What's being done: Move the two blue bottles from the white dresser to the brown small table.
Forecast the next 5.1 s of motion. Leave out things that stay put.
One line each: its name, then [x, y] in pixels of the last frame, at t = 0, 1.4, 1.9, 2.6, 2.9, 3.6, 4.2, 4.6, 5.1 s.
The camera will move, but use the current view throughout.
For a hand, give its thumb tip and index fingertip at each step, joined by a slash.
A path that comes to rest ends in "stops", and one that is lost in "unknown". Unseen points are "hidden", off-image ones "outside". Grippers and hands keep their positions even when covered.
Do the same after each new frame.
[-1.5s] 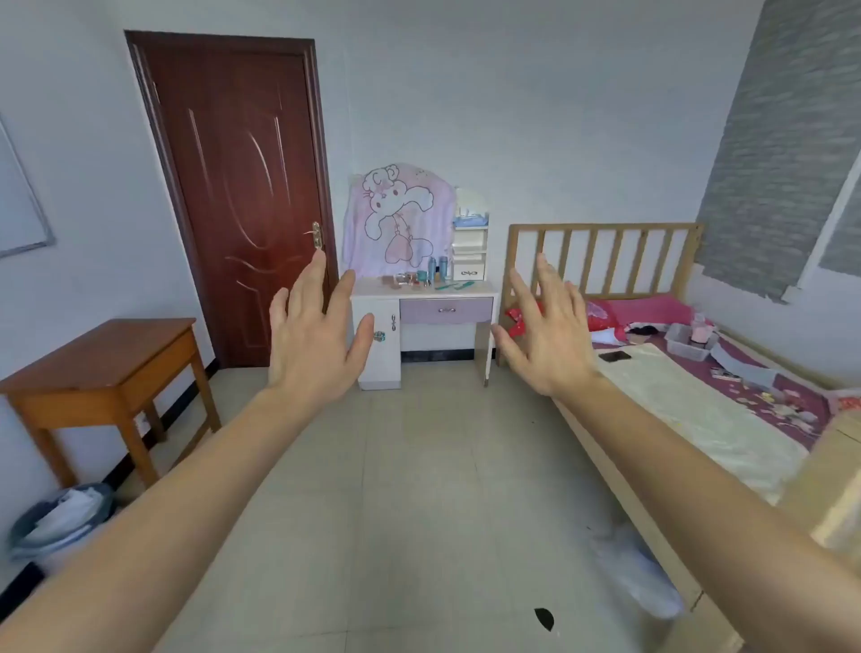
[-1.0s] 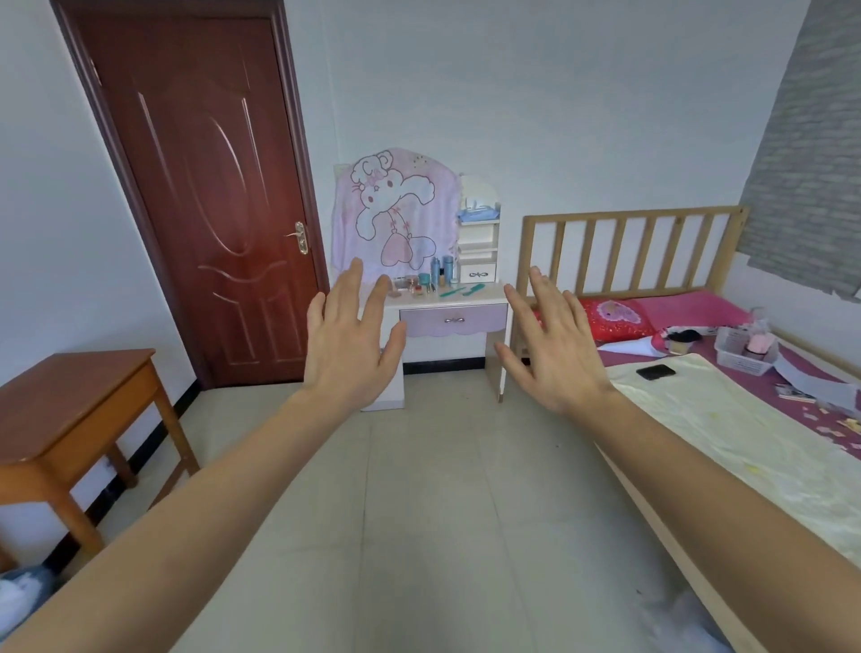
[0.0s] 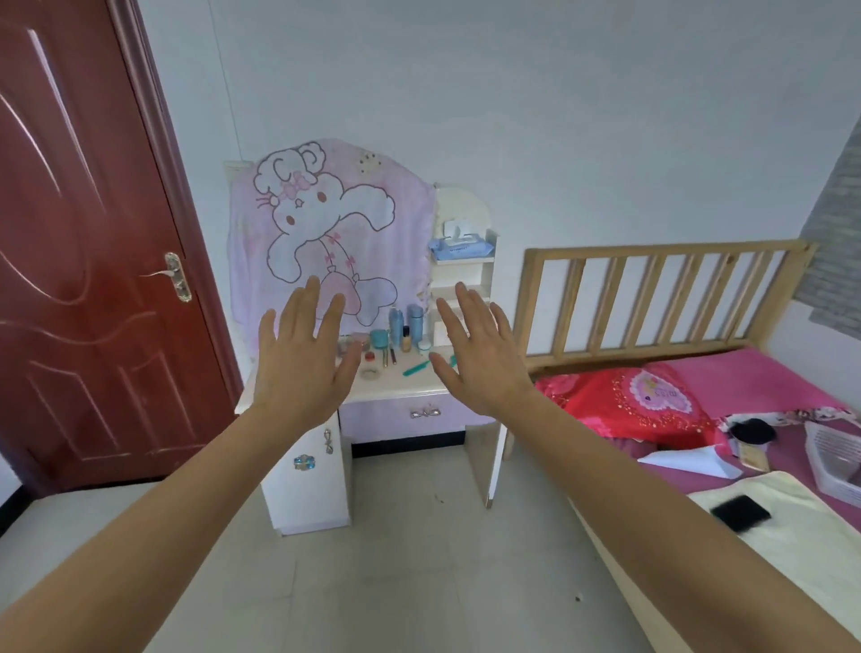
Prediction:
blue pump bottle: [396, 327] [396, 327] [399, 325] [334, 292] [256, 324] outside outside outside outside
blue bottle with round cap: [416, 323] [416, 323] [416, 321] [369, 283] [291, 305] outside outside outside outside
left hand: [353, 342]/[335, 301] [395, 304]/[394, 293] [397, 318]/[398, 313] [345, 287]/[333, 274] [266, 315]/[248, 304] outside outside outside outside
right hand: [435, 352]/[445, 301] [413, 310]/[416, 294] [411, 318]/[413, 307] [363, 286]/[369, 269] [290, 303]/[289, 289] outside outside outside outside

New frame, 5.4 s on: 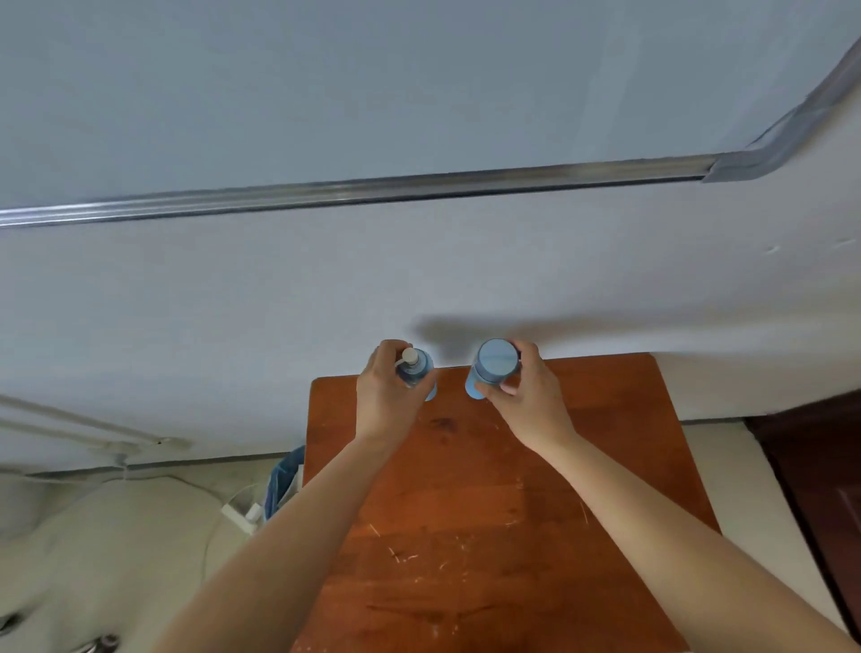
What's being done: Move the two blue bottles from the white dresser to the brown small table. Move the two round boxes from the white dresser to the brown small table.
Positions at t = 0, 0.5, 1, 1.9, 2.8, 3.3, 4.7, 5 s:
blue bottle with round cap: [491, 368] [466, 359] [454, 354] stops
left hand: [436, 373]/[413, 353] [430, 367]/[400, 340] [414, 338]/[390, 285] unknown
right hand: [477, 385]/[498, 347] [450, 375]/[471, 335] [588, 293]/[610, 233] unknown

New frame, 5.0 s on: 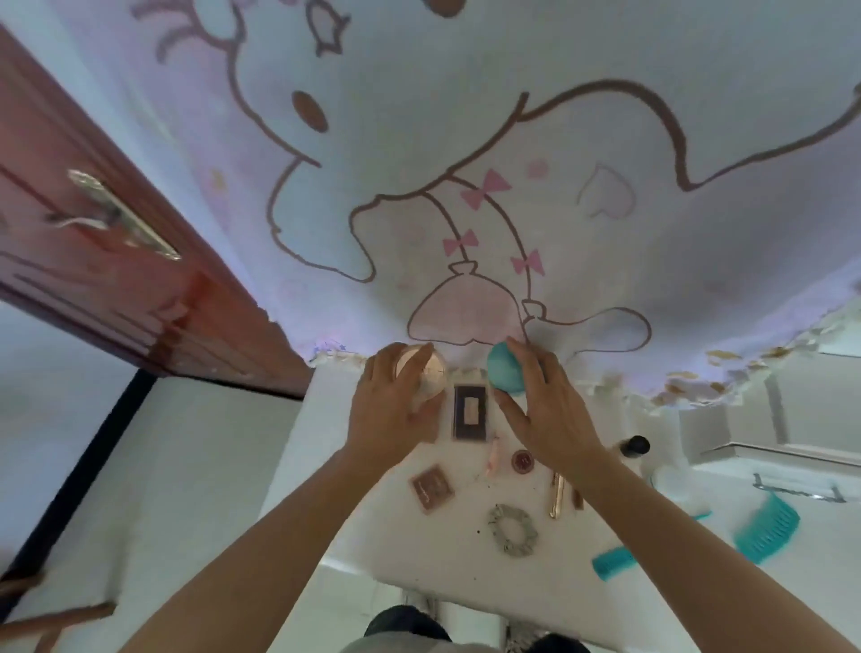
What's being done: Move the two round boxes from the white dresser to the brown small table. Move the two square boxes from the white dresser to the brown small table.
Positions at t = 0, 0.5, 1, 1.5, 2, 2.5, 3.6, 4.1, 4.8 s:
round pink box: [421, 370] outside hidden outside outside outside outside outside hidden
round teal box: [506, 368] outside outside outside outside outside outside outside hidden
left hand: [444, 396]/[428, 347] outside unknown
right hand: [495, 390]/[509, 341] outside outside outside outside outside outside outside outside

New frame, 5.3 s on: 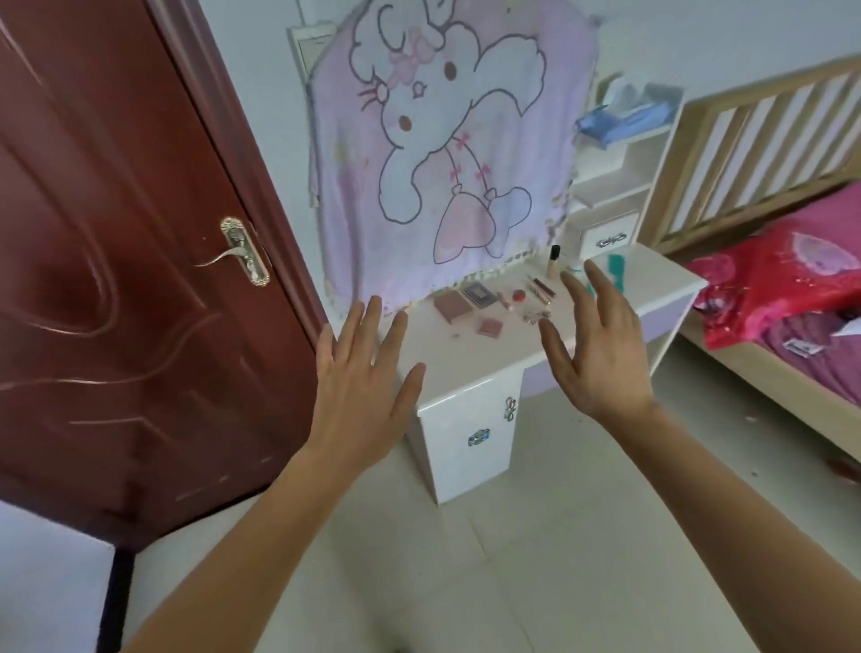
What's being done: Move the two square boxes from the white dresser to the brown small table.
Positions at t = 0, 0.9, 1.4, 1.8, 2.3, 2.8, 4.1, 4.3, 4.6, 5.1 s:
flat pink-brown square box: [451, 304] [451, 304] [451, 304] [452, 302] [440, 310] [388, 278] hidden hidden hidden hidden
flat black square box with label: [478, 294] [478, 294] [478, 294] [478, 292] [477, 292] [421, 247] outside hidden hidden hidden
left hand: [416, 364]/[398, 320] [459, 224]/[447, 216] [465, 285]/[446, 276] [470, 301]/[450, 295] [458, 314]/[438, 305] [413, 282]/[385, 264] unknown
right hand: [549, 320]/[571, 276] [516, 208]/[516, 198] [484, 263]/[477, 264] [477, 301]/[475, 290] [482, 299]/[473, 288] [437, 262]/[417, 245] outside unknown

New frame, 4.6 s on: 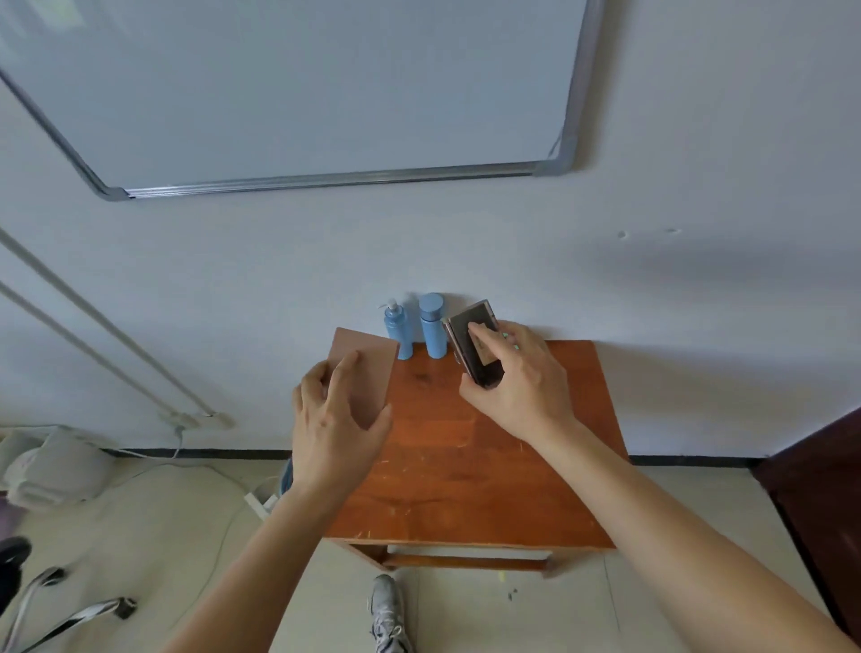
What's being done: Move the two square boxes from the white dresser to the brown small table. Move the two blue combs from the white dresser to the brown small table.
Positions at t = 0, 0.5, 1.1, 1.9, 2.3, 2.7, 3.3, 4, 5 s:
flat pink-brown square box: [362, 373] [348, 361] [362, 370] [369, 382] stops
flat black square box with label: [478, 342] [426, 355] [414, 382] [404, 381] stops
left hand: [386, 404]/[353, 352] [359, 378]/[341, 353] [372, 381]/[360, 365] [357, 244]/[348, 208] [505, 237]/[518, 183] outside unknown
right hand: [467, 379]/[475, 326] [409, 375]/[426, 343] [397, 395]/[414, 375] [449, 226]/[480, 192] [618, 284]/[704, 238] unknown

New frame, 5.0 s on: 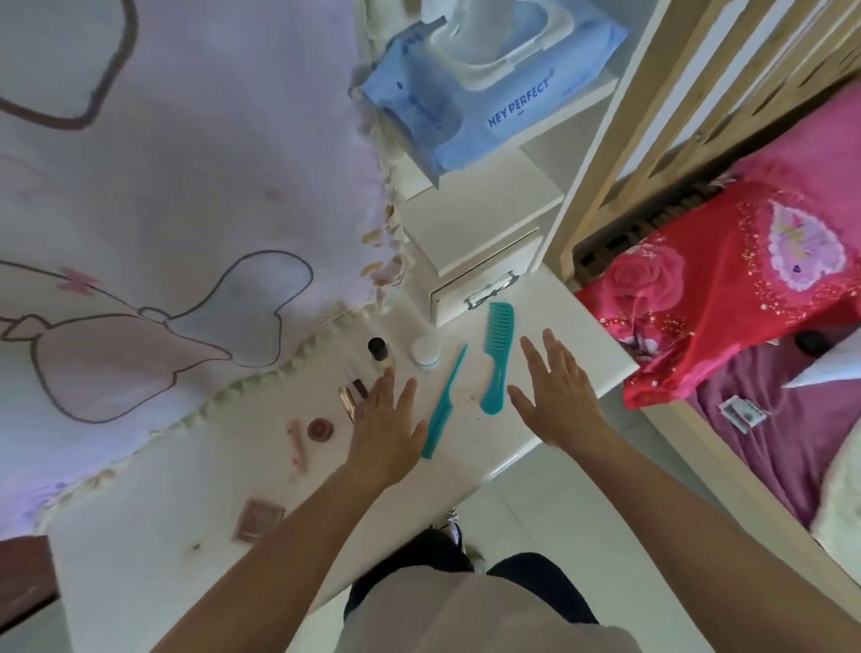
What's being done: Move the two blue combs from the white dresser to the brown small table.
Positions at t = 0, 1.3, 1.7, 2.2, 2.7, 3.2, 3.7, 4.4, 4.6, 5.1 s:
thin teal tail comb: [444, 403] [438, 428] [354, 531] hidden hidden hidden hidden hidden hidden hidden
wide-tooth teal comb: [498, 355] [517, 356] [449, 399] outside hidden hidden hidden hidden hidden hidden
left hand: [424, 414]/[409, 373] [454, 461]/[443, 446] [386, 548]/[382, 547] unknown
right hand: [511, 384]/[528, 334] [526, 387]/[541, 382] [459, 433]/[477, 441] outside unknown

